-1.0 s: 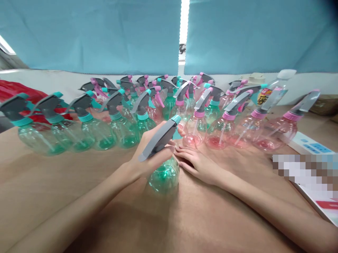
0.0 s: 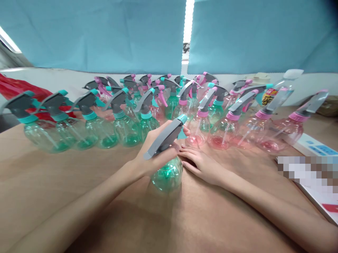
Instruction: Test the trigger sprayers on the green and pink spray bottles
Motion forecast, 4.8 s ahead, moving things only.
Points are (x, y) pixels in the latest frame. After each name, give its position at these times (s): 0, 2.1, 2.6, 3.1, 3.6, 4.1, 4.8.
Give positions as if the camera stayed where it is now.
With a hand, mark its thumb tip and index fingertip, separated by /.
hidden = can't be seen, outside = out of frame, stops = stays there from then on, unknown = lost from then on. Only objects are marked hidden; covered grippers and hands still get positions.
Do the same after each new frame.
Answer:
green spray bottle: (166, 167) hidden (171, 167) (171, 170) (174, 138) (172, 128) (173, 122)
right hand: (182, 164)/(174, 156) (182, 164)/(174, 155) (191, 156)/(181, 149) (159, 193)/(164, 149) (169, 148)/(177, 136) (170, 135)/(176, 128) (203, 130)/(202, 125)

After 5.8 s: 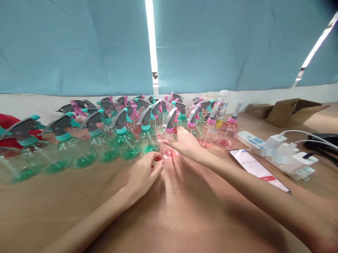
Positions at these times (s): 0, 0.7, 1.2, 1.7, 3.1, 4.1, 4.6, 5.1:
pink spray bottle: (170, 139) (158, 177) (143, 166) (138, 163) (138, 161) (139, 165) stops
left hand: (163, 161)/(162, 162) (166, 155)/(169, 144) (154, 155)/(162, 139) (151, 155)/(156, 150) (152, 155)/(161, 145) (154, 160)/(162, 145) (152, 158)/(158, 151) (153, 159)/(164, 141)
right hand: (162, 140)/(172, 135) (151, 204)/(155, 160) (169, 182)/(168, 163) stops

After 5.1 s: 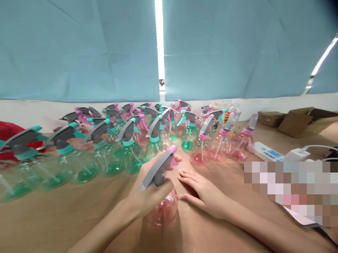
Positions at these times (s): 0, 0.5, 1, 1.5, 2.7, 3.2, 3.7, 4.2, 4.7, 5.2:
left hand: (168, 181)/(179, 158) (170, 180)/(180, 152) (171, 180)/(182, 154) (172, 180)/(181, 148) (172, 180)/(181, 159) unknown
right hand: (181, 200)/(178, 179) (181, 196)/(177, 178) (176, 188)/(171, 175) (179, 189)/(173, 175) (178, 187)/(172, 177) (178, 188)/(172, 176) (178, 188)/(173, 179) (178, 187)/(173, 175) stops

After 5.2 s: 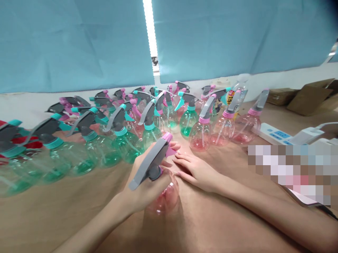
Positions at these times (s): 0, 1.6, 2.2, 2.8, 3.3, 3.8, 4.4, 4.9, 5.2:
pink spray bottle: (161, 190) (162, 189) (162, 188) (162, 188) (161, 188) (162, 186) (162, 183) (168, 181) (179, 142)
left hand: (168, 174)/(183, 149) (167, 168)/(178, 146) (169, 170)/(179, 142) (168, 171)/(178, 144) (164, 167)/(169, 156) (165, 167)/(172, 150) (166, 159)/(166, 139) (181, 165)/(162, 134) (159, 176)/(155, 163)
right hand: (177, 174)/(172, 162) (176, 174)/(172, 161) (176, 174)/(171, 161) (177, 174)/(171, 161) (176, 175)/(171, 160) (176, 174)/(172, 162) (174, 212)/(168, 163) (159, 204)/(160, 163) (173, 161)/(181, 134)

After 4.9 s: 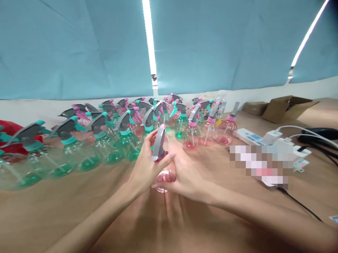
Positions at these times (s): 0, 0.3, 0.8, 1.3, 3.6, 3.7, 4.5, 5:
pink spray bottle: (164, 169) (173, 143) (170, 135) (174, 126) stops
pink spray bottle: (192, 132) (192, 132) (192, 132) (192, 132) (192, 132) (192, 132) (198, 152) (173, 171)
left hand: (173, 152)/(159, 132) (157, 166)/(153, 157) (155, 171)/(157, 167) (180, 166)/(191, 172) (192, 162)/(189, 165) (190, 161)/(187, 164) (195, 148)/(185, 136) (181, 149)/(183, 141)
right hand: (157, 183)/(157, 153) (168, 156)/(175, 135) (168, 143)/(172, 122) (164, 158)/(164, 143) (194, 133)/(199, 122) (191, 134)/(199, 122) (194, 158)/(200, 146) (178, 180)/(174, 155)

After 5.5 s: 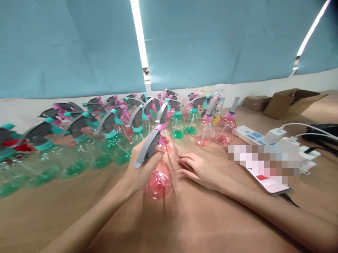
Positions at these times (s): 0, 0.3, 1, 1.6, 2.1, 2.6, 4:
pink spray bottle: (158, 175) (158, 174) (156, 176) (155, 181) (156, 178) stops
left hand: (159, 154)/(166, 144) (159, 154)/(164, 147) (161, 157)/(167, 154) (159, 163)/(161, 162) (160, 157)/(162, 156) (161, 158)/(168, 147) (162, 159)/(168, 149)

